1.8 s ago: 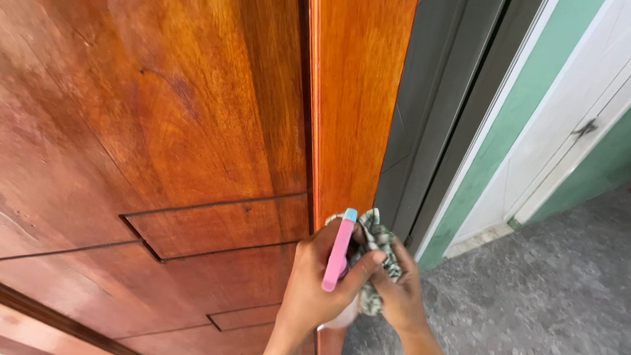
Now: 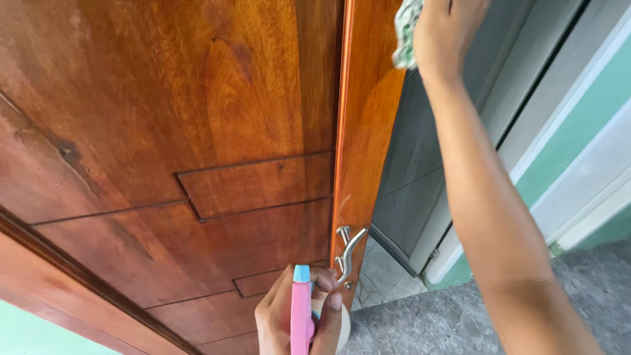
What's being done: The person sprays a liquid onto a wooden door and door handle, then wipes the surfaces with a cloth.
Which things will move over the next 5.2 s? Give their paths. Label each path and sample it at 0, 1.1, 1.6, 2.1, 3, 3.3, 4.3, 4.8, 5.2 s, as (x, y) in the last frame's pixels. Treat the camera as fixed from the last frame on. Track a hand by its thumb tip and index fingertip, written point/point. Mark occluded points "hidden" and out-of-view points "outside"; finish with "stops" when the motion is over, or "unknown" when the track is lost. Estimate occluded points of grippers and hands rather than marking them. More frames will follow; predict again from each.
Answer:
pink-topped spray bottle: (310, 314) (322, 197) (343, 179) (343, 195) (323, 228) (337, 216) (326, 232) (341, 265) (343, 267)
green checked cloth: (406, 32) hidden (359, 51) (343, 31) (349, 157) (364, 67) (386, 170) (394, 210) (383, 221)
wooden door with metal handle: (197, 168) hidden (261, 98) (261, 117) (250, 145) (275, 109) (275, 145) (276, 161) (276, 161)
left hand: (336, 291)/(327, 287) (341, 176)/(336, 177) (359, 158)/(354, 157) (355, 181)/(353, 177) (338, 214)/(332, 215) (350, 205)/(347, 203) (338, 222)/(335, 219) (347, 259)/(343, 257) (347, 262)/(344, 255)

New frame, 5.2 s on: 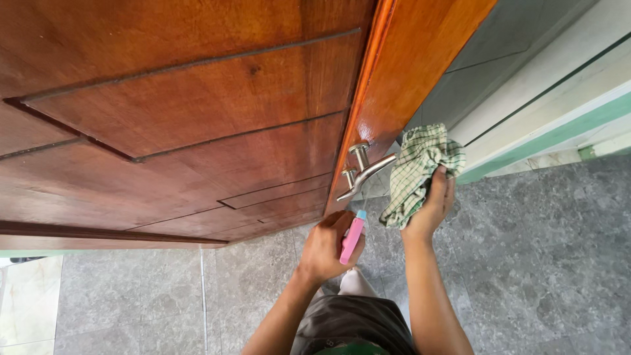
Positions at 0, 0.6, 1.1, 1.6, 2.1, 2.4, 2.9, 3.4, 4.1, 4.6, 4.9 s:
pink-topped spray bottle: (352, 240) (324, 263) (319, 259) (318, 260) (316, 266) (312, 262) (280, 263) (248, 280) (180, 320) outside outside
green checked cloth: (422, 168) (363, 182) (365, 175) (374, 165) (374, 171) (342, 195) (360, 176) (340, 217) (184, 165) (217, 132) (177, 215)
wooden door with metal handle: (217, 113) (217, 113) (217, 113) (217, 113) (217, 113) (222, 129) (207, 134) (236, 123) (216, 73) stops
left hand: (359, 234)/(356, 222) (331, 257)/(331, 250) (330, 248)/(332, 242) (329, 249)/(331, 242) (329, 252)/(330, 246) (324, 251)/(326, 242) (290, 251)/(292, 245) (258, 268)/(254, 268) (184, 300)/(177, 309) outside outside
right hand: (445, 169)/(439, 154) (353, 171)/(373, 164) (356, 163)/(366, 157) (367, 158)/(374, 153) (362, 171)/(375, 161) (345, 182)/(348, 179) (361, 170)/(388, 161) (340, 207)/(348, 187) (191, 176)/(173, 176) (238, 149)/(206, 143) (188, 217)/(179, 200)

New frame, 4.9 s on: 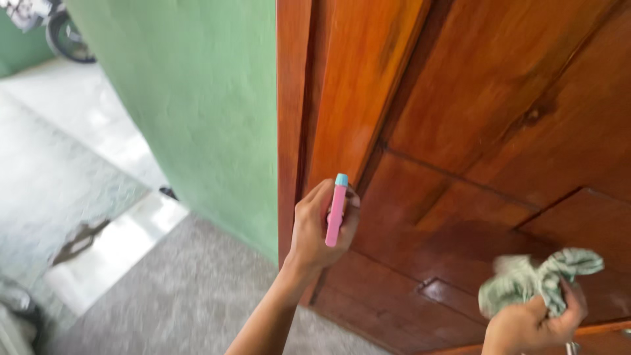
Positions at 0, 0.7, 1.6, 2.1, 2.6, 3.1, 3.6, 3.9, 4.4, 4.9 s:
pink-topped spray bottle: (336, 212) (321, 150) (245, 164) (254, 198) (244, 202) (244, 210) (255, 213) (263, 217) (269, 224) (255, 220)
green checked cloth: (534, 279) (416, 253) (369, 176) (346, 139) (352, 71) (335, 195) (328, 222) (322, 243) (322, 254) (319, 246)
left hand: (354, 200)/(351, 200) (347, 141)/(334, 141) (266, 156)/(263, 154) (270, 198)/(263, 194) (264, 199)/(264, 196) (262, 208)/(264, 204) (273, 212)/(275, 207) (277, 218)/(279, 213) (283, 225)/(287, 218) (267, 219)/(271, 213)
right hand: (549, 287)/(555, 273) (416, 269)/(432, 237) unknown

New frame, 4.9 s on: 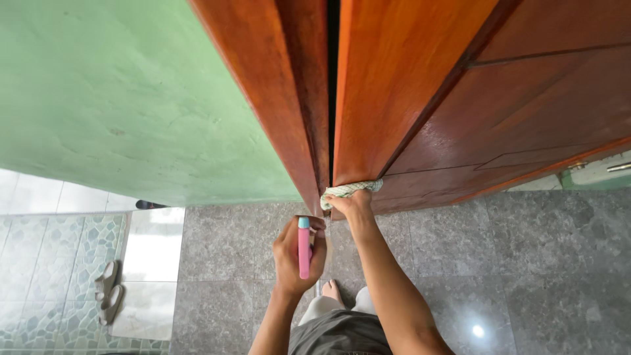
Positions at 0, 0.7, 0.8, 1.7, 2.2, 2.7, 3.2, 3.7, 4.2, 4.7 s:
pink-topped spray bottle: (307, 249) (266, 278) (266, 279) (319, 270) (374, 258) (434, 245) (530, 244) (592, 248) outside outside
green checked cloth: (350, 190) (247, 17) (267, 56) (402, 161) (504, 84) (451, 135) outside outside outside outside
left hand: (317, 237)/(319, 230) (276, 254)/(276, 250) (275, 251)/(275, 248) (332, 248)/(336, 242) (388, 242)/(394, 237) (446, 226)/(450, 219) (544, 228)/(551, 222) (606, 228)/(621, 221) outside outside
right hand: (363, 179)/(346, 176) (249, 65)/(254, 33) (266, 102)/(263, 81) (402, 163)/(405, 150) (499, 109)/(522, 75) (448, 146)/(476, 128) outside outside outside outside

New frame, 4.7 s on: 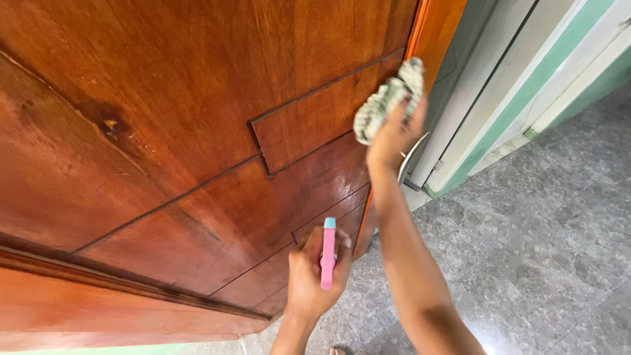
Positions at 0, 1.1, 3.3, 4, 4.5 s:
pink-topped spray bottle: (328, 254) (280, 295) (151, 350) outside outside
green checked cloth: (388, 102) (309, 112) outside (160, 253) (336, 174)
left hand: (345, 244)/(341, 242) (294, 274)/(292, 268) (156, 315)/(156, 309) outside/(174, 354) (227, 343)/(227, 333)
right hand: (402, 100)/(417, 83) (288, 143)/(305, 123) outside (163, 275)/(135, 282) (312, 193)/(337, 176)

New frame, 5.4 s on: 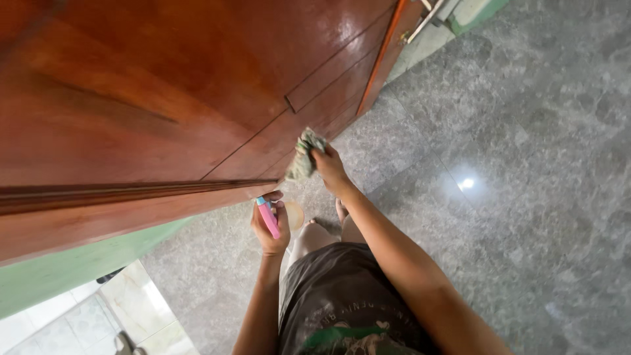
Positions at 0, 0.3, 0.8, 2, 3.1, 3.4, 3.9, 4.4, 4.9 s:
pink-topped spray bottle: (274, 217) (281, 214) (306, 198) (299, 149) (303, 152) (298, 149) (307, 145) (281, 178) (257, 209)
green checked cloth: (306, 155) (339, 195) (348, 208) (345, 77) (354, 74) (321, 103) (332, 94) (327, 105) (325, 110)
wooden door with metal handle: (177, 104) (177, 104) (177, 104) (242, 44) (252, 24) (247, 21) (240, 23) (213, 55) (191, 105)
left hand: (278, 200)/(276, 193) (287, 202)/(284, 196) (319, 192)/(315, 188) (308, 143)/(308, 137) (314, 147)/(313, 144) (310, 142)/(310, 140) (318, 138)/(317, 134) (288, 167)/(286, 164) (261, 198)/(260, 194)
right hand: (316, 146)/(308, 141) (354, 190)/(343, 184) (364, 207)/(356, 198) (346, 77)/(350, 76) (355, 77)/(359, 77) (330, 98)/(335, 93) (339, 90)/(349, 81) (325, 108)/(333, 100) (323, 113)/(326, 110)

